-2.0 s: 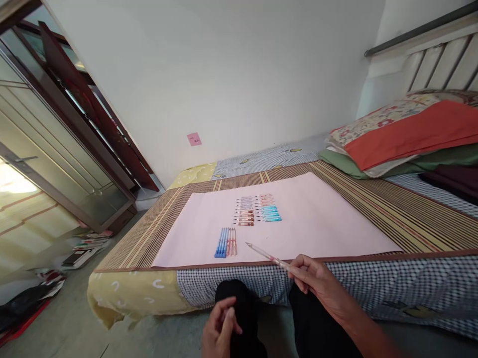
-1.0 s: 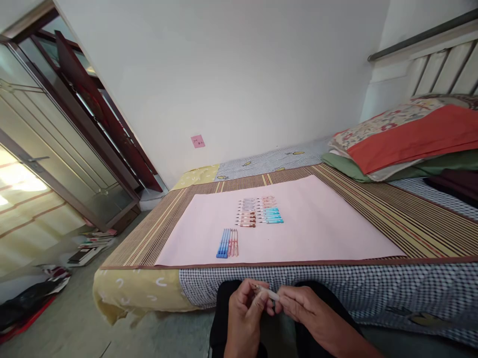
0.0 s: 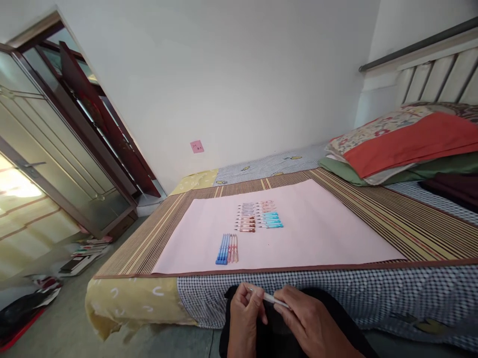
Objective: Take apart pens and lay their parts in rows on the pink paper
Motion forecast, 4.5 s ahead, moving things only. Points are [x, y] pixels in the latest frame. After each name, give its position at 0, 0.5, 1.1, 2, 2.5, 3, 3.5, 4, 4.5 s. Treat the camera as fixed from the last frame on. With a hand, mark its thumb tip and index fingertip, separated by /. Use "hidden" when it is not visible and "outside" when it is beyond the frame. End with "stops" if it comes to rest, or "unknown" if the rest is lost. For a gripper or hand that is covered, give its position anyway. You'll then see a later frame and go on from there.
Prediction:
pink patterned pen barrel: [271, 298] [271, 267] [269, 218] [270, 220] [271, 220] hidden hidden hidden hidden
left hand: [261, 286]/[260, 294] [259, 252]/[260, 270] [258, 210]/[259, 220] [260, 212]/[260, 222] [258, 212]/[259, 221] [253, 216]/[253, 219] [259, 215]/[261, 221] [258, 214]/[259, 220] [262, 213]/[263, 215]
right hand: [277, 301]/[278, 316] [272, 267]/[273, 275] [267, 218]/[269, 223] [271, 221]/[273, 226] [273, 221]/[275, 224] [271, 216]/[271, 220] [257, 221]/[256, 223] [272, 207]/[276, 204] [274, 208]/[275, 212]

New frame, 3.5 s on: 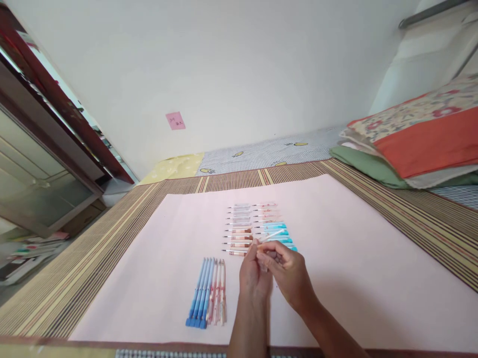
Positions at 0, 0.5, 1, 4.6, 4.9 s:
white pen refill: [271, 235] [273, 232] [277, 236] [292, 200] [296, 202]
right hand: [259, 253]/[257, 255] [287, 230]/[290, 221] [289, 229]/[286, 232] [295, 200]/[292, 200] unknown

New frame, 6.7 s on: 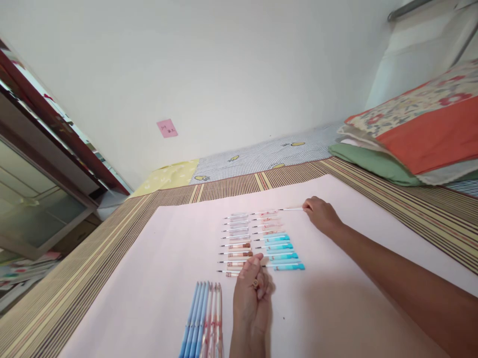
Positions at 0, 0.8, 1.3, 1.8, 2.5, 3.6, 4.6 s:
pink patterned pen barrel: [255, 283] [261, 285] [262, 285] [262, 285] [270, 277] [279, 260] [295, 213]
left hand: [261, 257]/[262, 257] [261, 256]/[267, 259] [262, 255]/[268, 259] [262, 255]/[268, 259] [259, 253]/[260, 256] [276, 260]/[274, 269] [277, 258]/[279, 264]
right hand: [306, 208]/[306, 211] [301, 206]/[296, 203] [300, 206]/[295, 207] [300, 206]/[296, 206] [269, 291]/[261, 282] [280, 253]/[277, 251] [301, 211]/[299, 214]

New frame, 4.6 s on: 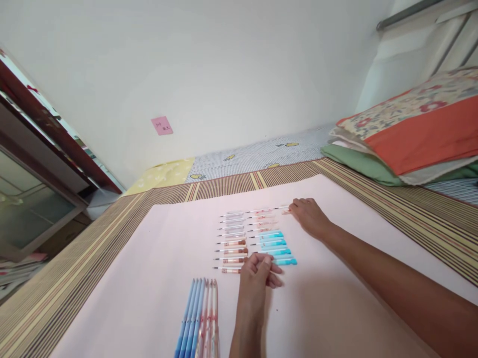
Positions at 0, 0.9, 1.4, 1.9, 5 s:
left hand: [272, 253]/[273, 260] [274, 255]/[276, 262] [275, 254]/[277, 262] [276, 255]/[277, 263] [213, 336]/[208, 332]
right hand: [294, 209]/[292, 212] [301, 205]/[298, 208] [305, 206]/[304, 210] [303, 208]/[303, 213] unknown

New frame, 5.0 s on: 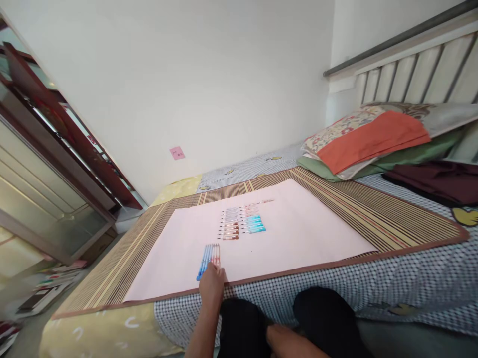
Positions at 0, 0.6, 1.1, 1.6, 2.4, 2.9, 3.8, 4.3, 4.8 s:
pink patterned pen barrel: [219, 257] [219, 261] [232, 271] [260, 279] [249, 253] [255, 222] stops
left hand: [219, 269]/[217, 270] [220, 273]/[218, 277] [231, 275]/[232, 295] [267, 298]/[267, 314] [240, 244]/[244, 247] [248, 222]/[248, 223] [247, 221]/[249, 231] stops

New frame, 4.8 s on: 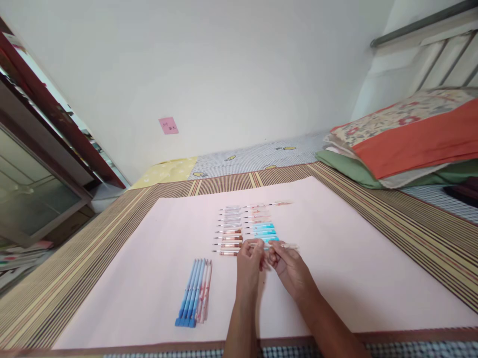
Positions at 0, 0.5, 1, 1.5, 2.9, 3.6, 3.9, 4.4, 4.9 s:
pink patterned pen barrel: [276, 246] [277, 246] [279, 248] [286, 248] [258, 278] [259, 275] [261, 280] [264, 278] [263, 276]
white pen refill: hidden hidden [264, 247] [261, 246] [256, 244] [275, 234] [262, 254] [284, 222] [286, 207]
left hand: [263, 239]/[263, 245] [260, 237]/[261, 246] [261, 237]/[258, 251] [250, 236]/[251, 249] [242, 234]/[242, 248] [248, 232]/[246, 249] [256, 237]/[252, 253] [258, 238]/[260, 241] [254, 236]/[258, 239]
right hand: [272, 242]/[269, 245] [272, 243]/[269, 245] [271, 244]/[268, 246] [274, 244]/[272, 242] [266, 248]/[260, 244] [284, 239]/[285, 247] [263, 245]/[258, 247] [290, 221]/[282, 218] [291, 207]/[286, 207]

